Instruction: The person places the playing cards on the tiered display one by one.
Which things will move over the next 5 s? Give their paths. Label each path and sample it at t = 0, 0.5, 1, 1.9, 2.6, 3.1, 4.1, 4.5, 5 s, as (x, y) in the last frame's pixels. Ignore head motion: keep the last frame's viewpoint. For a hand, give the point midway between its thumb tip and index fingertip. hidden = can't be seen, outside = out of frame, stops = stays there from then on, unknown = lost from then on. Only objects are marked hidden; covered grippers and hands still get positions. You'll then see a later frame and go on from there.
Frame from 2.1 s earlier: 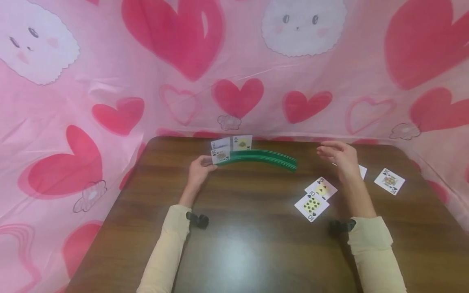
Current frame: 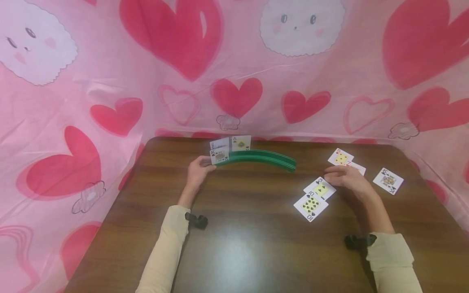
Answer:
three of clubs card: (320, 189) (320, 189) (320, 189) (325, 184) (336, 177) (336, 169) (331, 152) (325, 148) (313, 141)
right hand: (328, 175) (323, 181) (325, 186) (332, 178) (341, 164) (347, 164) (341, 150) (335, 143) (322, 137)

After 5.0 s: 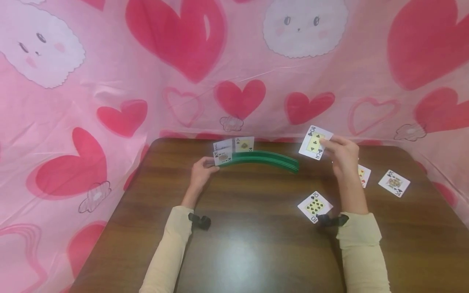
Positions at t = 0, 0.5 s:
three of clubs card: (316, 142) (303, 139)
right hand: (325, 138) (312, 135)

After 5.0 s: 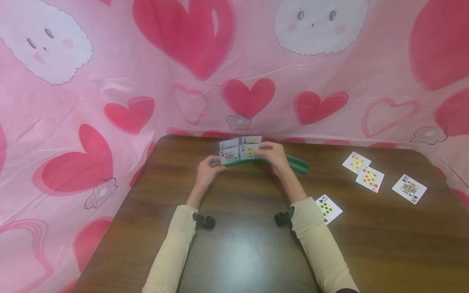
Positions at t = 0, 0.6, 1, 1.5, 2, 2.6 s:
right hand: (256, 148) (256, 149) (256, 149) (264, 150) (285, 146) (337, 146)

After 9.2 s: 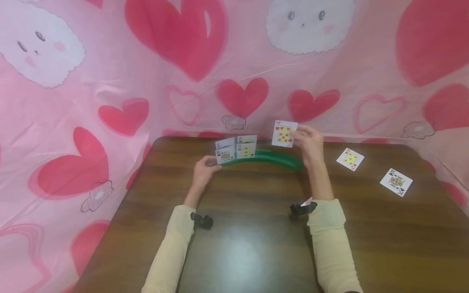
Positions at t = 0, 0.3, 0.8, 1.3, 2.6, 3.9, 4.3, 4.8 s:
seven of hearts card: (284, 134) (277, 137) (273, 142) (271, 143) stops
five of diamonds card: (350, 160) (350, 160) (350, 160) (350, 160) (350, 160) (346, 164) (340, 167) (336, 166)
right hand: (293, 129) (285, 133) (281, 139) (278, 140) (277, 141) (345, 163) (344, 169) (341, 172)

